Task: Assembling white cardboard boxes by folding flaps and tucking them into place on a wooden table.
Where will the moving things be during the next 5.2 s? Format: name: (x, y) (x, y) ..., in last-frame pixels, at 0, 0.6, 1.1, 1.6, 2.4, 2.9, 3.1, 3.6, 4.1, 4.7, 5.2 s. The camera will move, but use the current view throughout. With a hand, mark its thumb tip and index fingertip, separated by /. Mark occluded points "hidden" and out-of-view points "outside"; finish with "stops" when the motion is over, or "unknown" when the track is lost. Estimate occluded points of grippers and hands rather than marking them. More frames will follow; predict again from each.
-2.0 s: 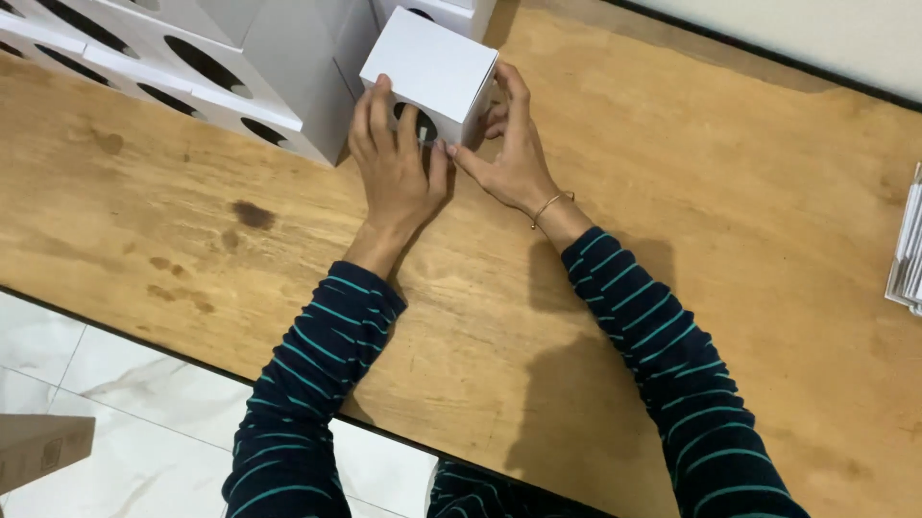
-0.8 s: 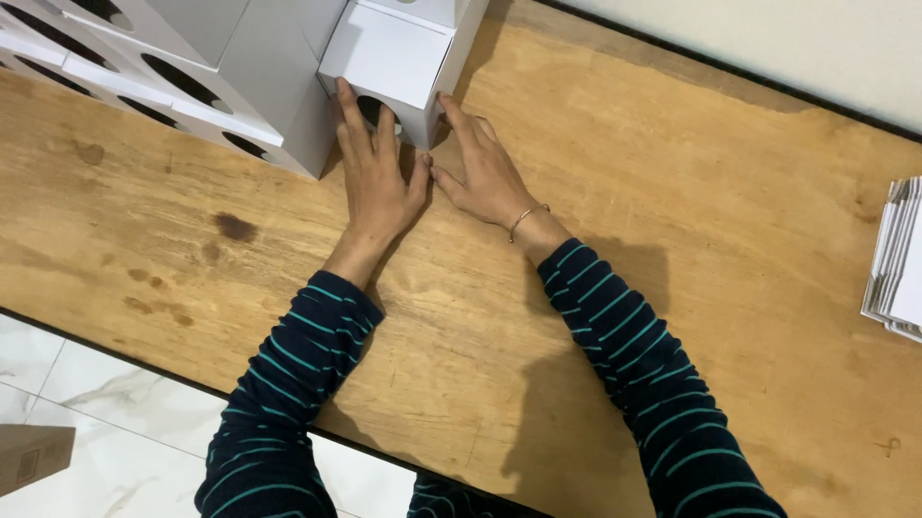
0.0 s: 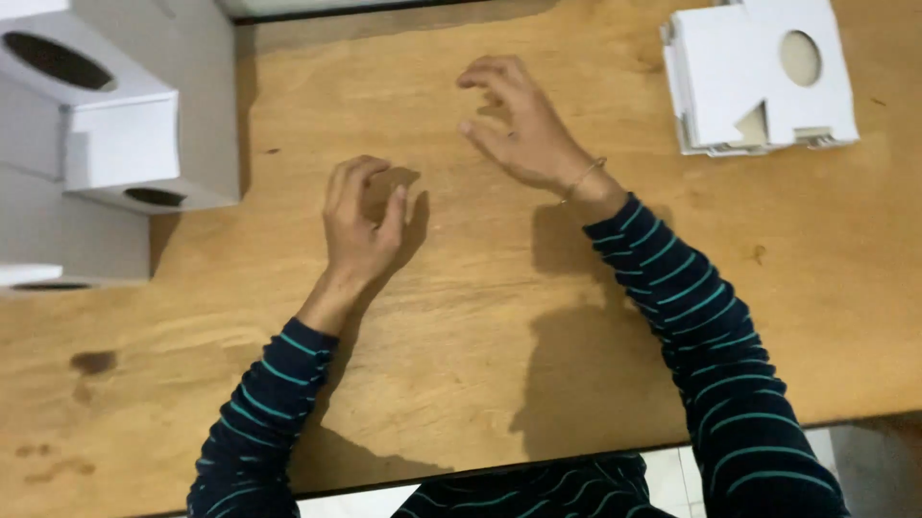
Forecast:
flat white box blank with oval cutout: (761, 72) (599, 14) outside (761, 20) (889, 138) (864, 174) (864, 200) (845, 208) (823, 206) (808, 198) (824, 194)
left hand: (399, 185)/(388, 166) (550, 68)/(546, 65) (523, 53)/(501, 4) (635, 70)/outside (708, 170)/(702, 97) (674, 159)/(663, 155) (668, 152)/(644, 173) (687, 173)/(640, 205) (672, 161)/(646, 187) (660, 157)/(628, 177) (678, 158)/(637, 179)
right hand: (461, 121)/(458, 87) (647, 35)/(673, 8) outside (822, 15)/outside (902, 178)/outside outside outside outside outside/(921, 230) outside/(914, 246) outside

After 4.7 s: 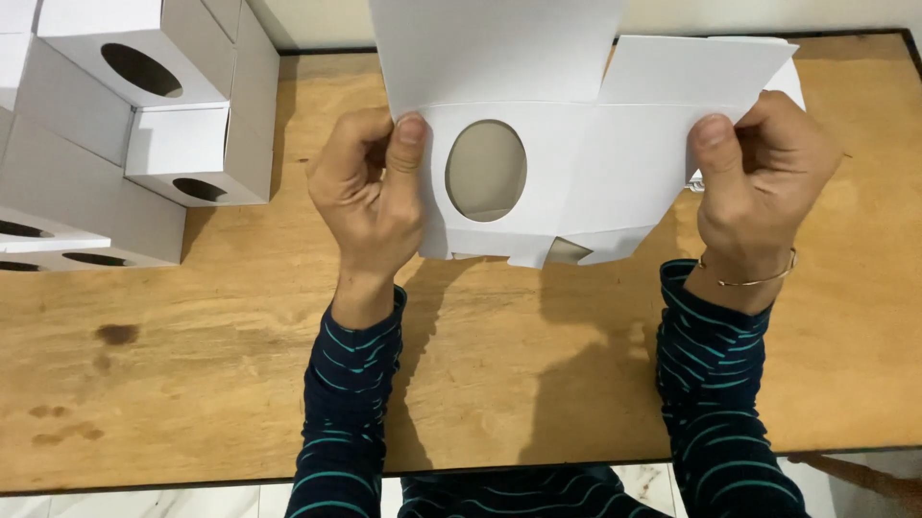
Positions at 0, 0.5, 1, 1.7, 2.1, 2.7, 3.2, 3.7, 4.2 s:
flat white box blank with oval cutout: (556, 127) (574, 121) (592, 111) (572, 115) (573, 134) (580, 147) (579, 151) (580, 149) (598, 119)
left hand: (414, 122)/(408, 147) (426, 118)/(419, 148) (451, 123)/(432, 156) (415, 116)/(415, 152) (412, 122)/(405, 161) (418, 128)/(405, 179) (417, 126)/(404, 175) (417, 126)/(413, 167) (441, 123)/(416, 173)
right hand: (709, 118)/(713, 150) (738, 114)/(730, 143) (767, 99)/(761, 156) (740, 109)/(741, 161) (747, 111)/(759, 187) (757, 126)/(784, 194) (769, 124)/(767, 176) (770, 128)/(762, 172) (781, 105)/(775, 171)

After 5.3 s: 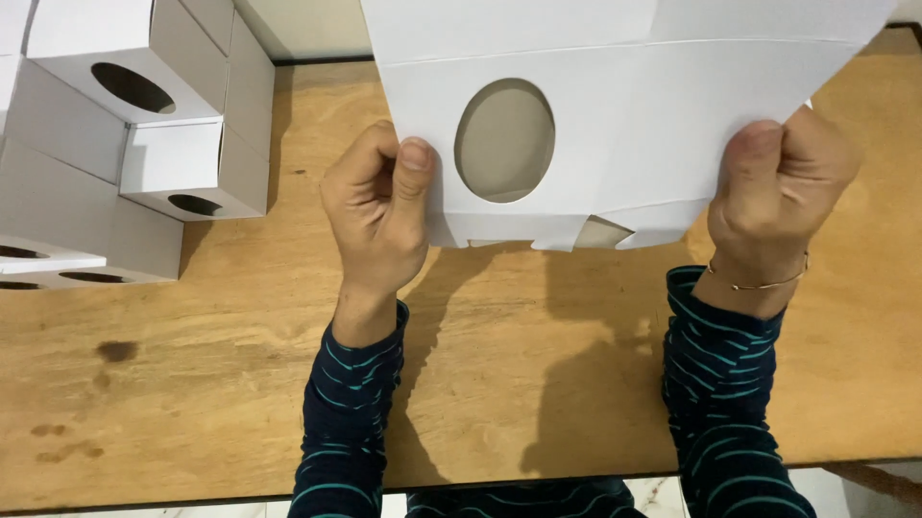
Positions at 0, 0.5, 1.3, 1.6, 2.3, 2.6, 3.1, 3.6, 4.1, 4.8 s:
flat white box blank with oval cutout: (598, 101) (574, 92) (580, 80) (613, 73) (595, 92) (593, 115) (577, 176) (557, 197) stops
left hand: (417, 149)/(415, 189) (392, 153)/(387, 200) (395, 148)/(395, 196) (408, 137)/(405, 184) (412, 132)/(417, 152) (467, 140)/(460, 149) (476, 153)/(485, 171) (530, 175)/(540, 185) (544, 192)/(540, 192) (536, 188)/(543, 195)
right hand: (758, 117)/(770, 183) (731, 124)/(729, 191) (718, 123)/(705, 188) (750, 118)/(731, 198) (701, 93)/(735, 57) (752, 94)/(876, 37) (613, 146)/(618, 147) (559, 172)/(568, 182) (578, 182)/(578, 186) (572, 186)/(578, 191)

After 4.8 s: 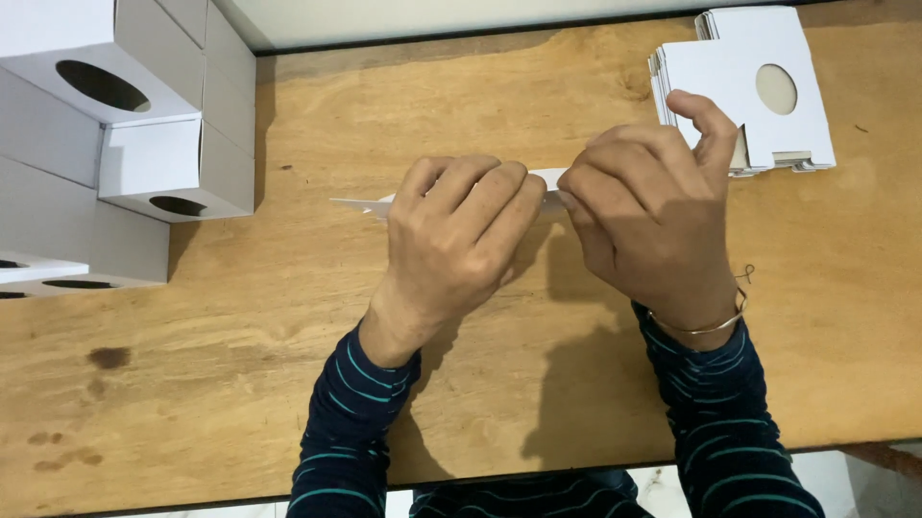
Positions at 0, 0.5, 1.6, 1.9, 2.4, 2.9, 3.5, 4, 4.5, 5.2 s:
flat white box blank with oval cutout: (552, 187) (547, 179) (548, 227) (562, 278) (552, 291) (546, 297) (542, 303) (537, 280) (535, 290) (537, 289)
left hand: (525, 182)/(533, 189) (528, 182)/(533, 188) (490, 208)/(498, 216) (519, 256)/(505, 263) (518, 268)/(511, 275) (525, 279)/(515, 283) (527, 280)/(524, 287) (521, 274)/(525, 281) (514, 265)/(515, 283) (506, 264)/(506, 275)
right hand: (564, 178)/(570, 182) (551, 171)/(563, 182) (572, 194)/(574, 203) (583, 241)/(589, 245) (564, 261)/(571, 258) (559, 268)/(564, 271) (565, 265)/(552, 281) (555, 262)/(547, 277) (556, 254)/(542, 268) (567, 250)/(565, 261)

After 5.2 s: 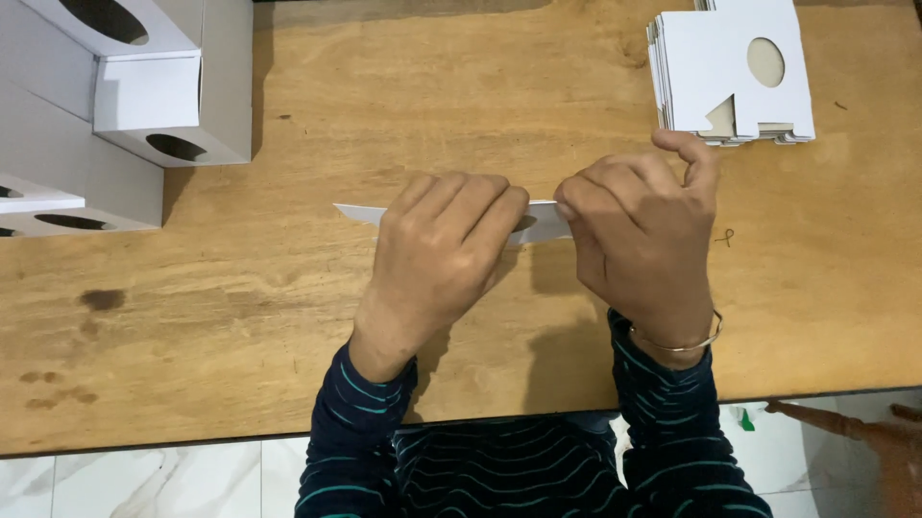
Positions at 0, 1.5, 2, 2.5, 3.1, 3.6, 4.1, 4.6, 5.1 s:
flat white box blank with oval cutout: (540, 222) (538, 197) (545, 214) (539, 186) (545, 188) (549, 197) (545, 184) stops
left hand: (514, 193)/(512, 206) (495, 184)/(490, 185) (544, 201)/(534, 199) (519, 185)/(531, 197) (531, 187)/(537, 197) (528, 186)/(527, 197) (515, 178)/(522, 208) (515, 189)/(531, 198) (522, 186)/(523, 195)
right hand: (569, 185)/(567, 199) (601, 183)/(606, 187) (551, 193)/(553, 201) (558, 190)/(551, 199) (566, 178)/(560, 198) (575, 177)/(571, 202) (563, 175)/(562, 193) (565, 177)/(554, 193) (567, 176)/(561, 195)

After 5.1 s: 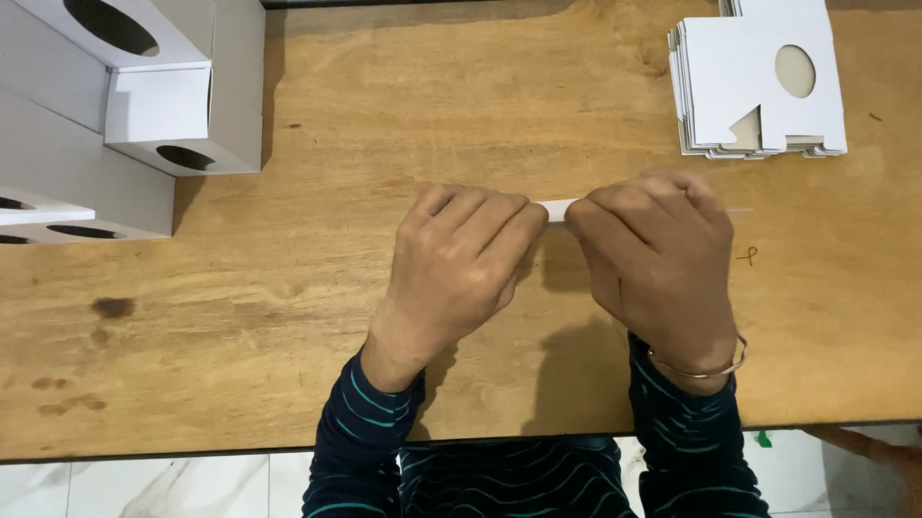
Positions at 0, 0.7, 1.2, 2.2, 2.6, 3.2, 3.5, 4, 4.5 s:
left hand: (534, 213)/(535, 221) (551, 216)/(545, 223) (538, 215)/(549, 227) (539, 206)/(546, 220) (539, 201)/(549, 220) (533, 199)/(542, 221) (518, 197)/(536, 218) (539, 196)/(543, 220) (516, 203)/(538, 217)

